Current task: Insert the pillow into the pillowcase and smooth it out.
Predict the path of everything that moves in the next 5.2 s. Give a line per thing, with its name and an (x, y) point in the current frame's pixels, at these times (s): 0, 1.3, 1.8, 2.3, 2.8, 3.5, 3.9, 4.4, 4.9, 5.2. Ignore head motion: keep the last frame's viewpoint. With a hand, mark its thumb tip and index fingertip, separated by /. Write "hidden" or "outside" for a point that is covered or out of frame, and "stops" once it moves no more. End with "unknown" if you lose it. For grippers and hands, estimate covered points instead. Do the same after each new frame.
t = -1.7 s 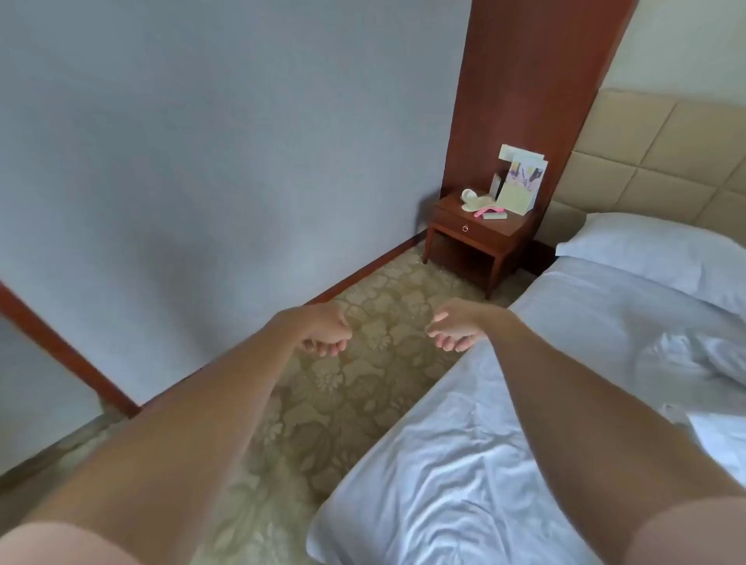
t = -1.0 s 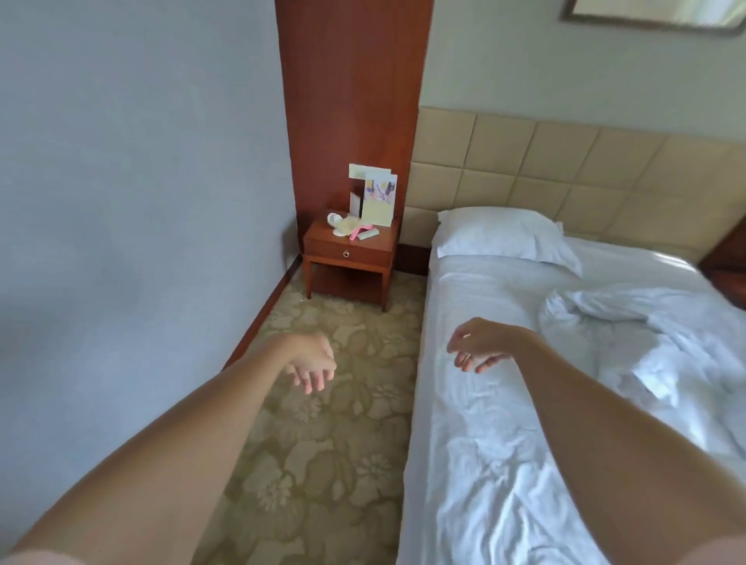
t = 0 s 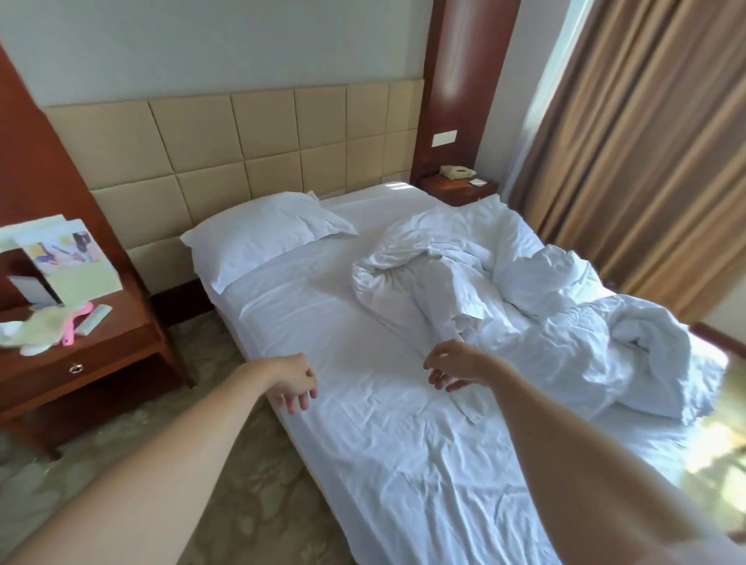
white duvet: (525, 303) (525, 303) (461, 231) (434, 203) (381, 203) (308, 190) (287, 176) (287, 168) (306, 183) (281, 174)
left hand: (312, 383)/(311, 397) (392, 298)/(392, 302) (411, 302)/(409, 289) (379, 242)/(385, 247) (341, 247)/(346, 248) unknown
right hand: (432, 363)/(430, 370) (439, 304)/(470, 326) (435, 283)/(426, 286) (415, 263)/(412, 271) (321, 247)/(324, 254) (260, 222)/(263, 227) (242, 210)/(235, 213) (229, 192)/(220, 202) (245, 213)/(258, 220) (212, 202)/(227, 212)

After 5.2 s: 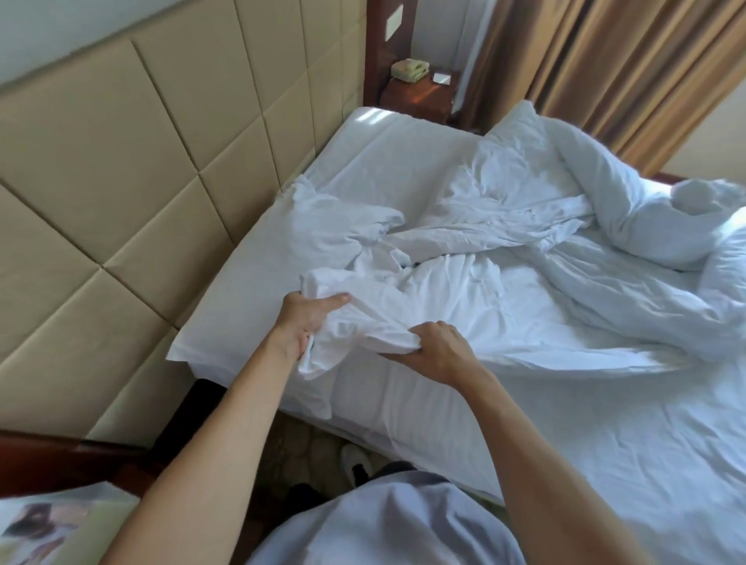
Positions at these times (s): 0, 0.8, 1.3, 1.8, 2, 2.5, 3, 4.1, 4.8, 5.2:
white duvet: (548, 256) (372, 281) (391, 294) (405, 298) (411, 298) (408, 291) (381, 269) (349, 261) (407, 274) (407, 274)
left hand: (353, 296)/(334, 294) (31, 322)/(40, 325) (119, 381)/(103, 387) (206, 388)/(188, 379) (289, 366)/(268, 333) (299, 350)/(286, 331) (218, 284)/(215, 270) (144, 255)/(148, 247) (208, 348)/(202, 348) (242, 284)/(235, 278)
right hand: (385, 353)/(420, 356) (47, 351)/(127, 370) (208, 390)/(235, 403) (298, 370)/(309, 356) (337, 380)/(316, 332) (347, 326)/(327, 312) (280, 265)/(284, 245) (218, 193)/(220, 181) (269, 251)/(261, 234) (316, 233)/(313, 217)

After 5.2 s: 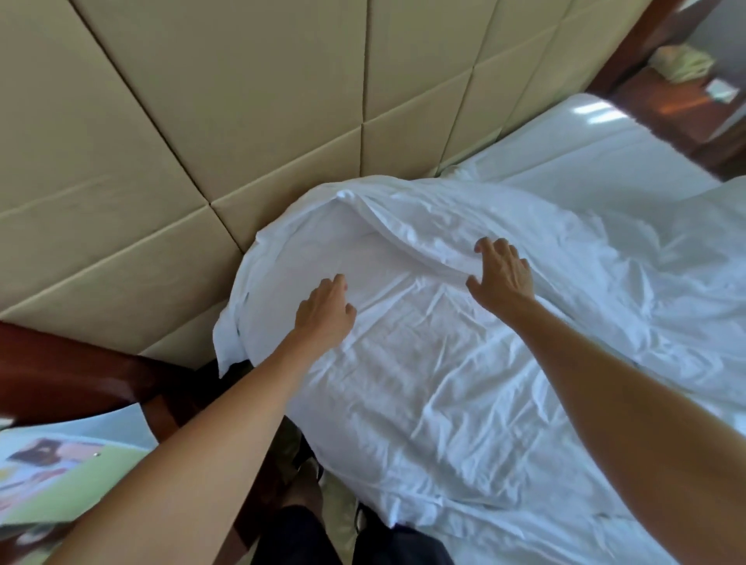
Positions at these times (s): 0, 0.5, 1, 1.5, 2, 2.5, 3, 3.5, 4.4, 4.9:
white duvet: (525, 361) (525, 361) (570, 336) (571, 273) (545, 317) (545, 317) (545, 317) (495, 311) (480, 340) (486, 350)
left hand: (348, 301)/(343, 286) (490, 279)/(504, 227) (490, 222)/(492, 212) (447, 123)/(463, 98) (436, 223)/(428, 213) (362, 349)/(366, 318) (324, 431)/(304, 420) (313, 421)/(325, 423) (290, 456)/(312, 448) (239, 429)/(264, 422)
right hand: (472, 276)/(479, 250) (520, 306)/(545, 259) (565, 249)/(565, 245) (516, 119)/(527, 100) (503, 243)/(512, 242) (401, 340)/(434, 314) (353, 445)/(404, 402) (307, 504)/(363, 449) (300, 523)/(336, 488) (315, 501)/(324, 518)

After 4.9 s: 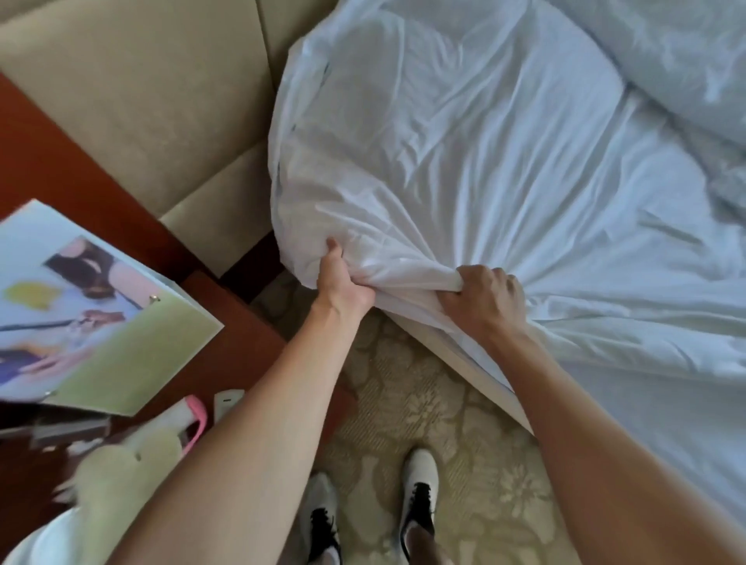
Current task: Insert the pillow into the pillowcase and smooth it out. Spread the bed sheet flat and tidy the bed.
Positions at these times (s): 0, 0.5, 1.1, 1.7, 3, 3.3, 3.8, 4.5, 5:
white duvet: (536, 181) (533, 198) (571, 205) (571, 205) (630, 247) (644, 265) (678, 305) outside (623, 271)
left hand: (335, 232)/(354, 233) (275, 270)/(277, 283) (363, 362)/(363, 378) (627, 426)/(628, 440) outside outside outside outside outside
right hand: (450, 281)/(464, 298) (380, 317)/(403, 331) (444, 421)/(455, 402) (721, 538)/(711, 526) outside outside outside outside outside

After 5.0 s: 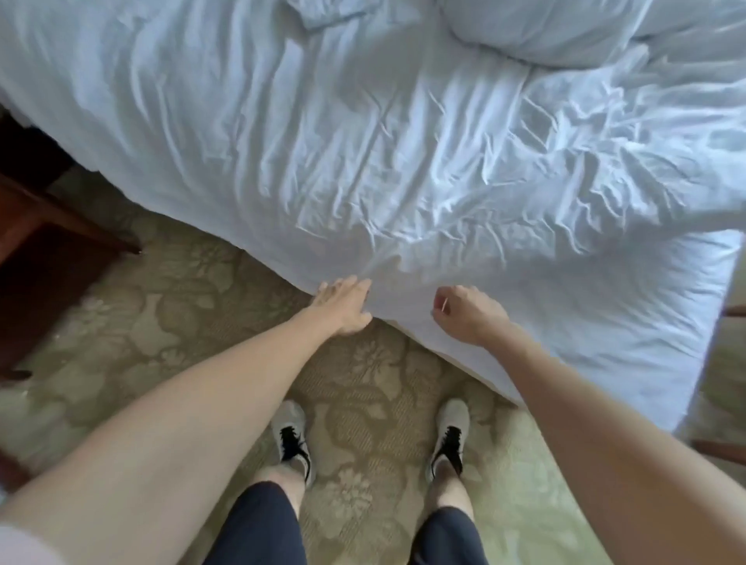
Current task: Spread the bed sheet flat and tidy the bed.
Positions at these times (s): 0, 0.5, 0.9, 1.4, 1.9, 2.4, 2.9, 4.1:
white duvet: (408, 122) (408, 122) (527, 155) (538, 161) (622, 201) (715, 142) outside outside
left hand: (365, 311)/(362, 301) (557, 277)/(554, 228) (527, 246)/(517, 238) (534, 276)/(512, 296) (559, 378)/(549, 374) outside/(708, 312) outside outside
right hand: (434, 307)/(437, 309) (582, 278)/(595, 230) (557, 256)/(553, 229) (576, 274)/(575, 277) (655, 314)/(642, 328) (730, 249)/(712, 268) outside outside

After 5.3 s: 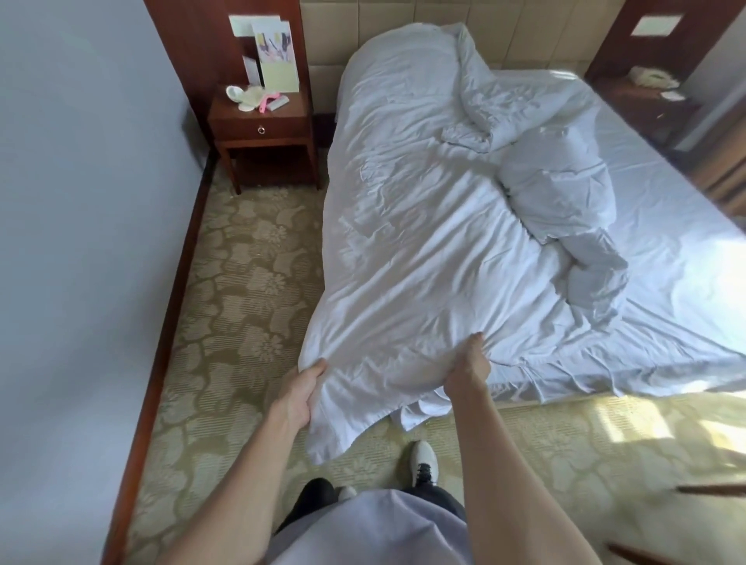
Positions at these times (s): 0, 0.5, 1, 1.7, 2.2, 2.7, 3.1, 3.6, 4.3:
white duvet: (472, 210) (473, 206) (473, 206) (473, 206) (473, 206) (473, 206) (492, 220) (509, 211) (530, 205)
left hand: (333, 360)/(333, 368) (325, 373)/(330, 372) (430, 349)/(433, 353) (566, 308)/(562, 314) (616, 272)/(615, 275) (617, 270)/(602, 270) (629, 268)/(602, 268) (674, 269)/(670, 271) (708, 220)/(685, 244)
right hand: (476, 335)/(461, 353) (452, 382)/(445, 388) (540, 364)/(552, 375) (688, 332)/(682, 331) (686, 270)/(688, 271) (615, 255)/(615, 258) (610, 243)/(628, 251) (648, 231)/(645, 244) outside

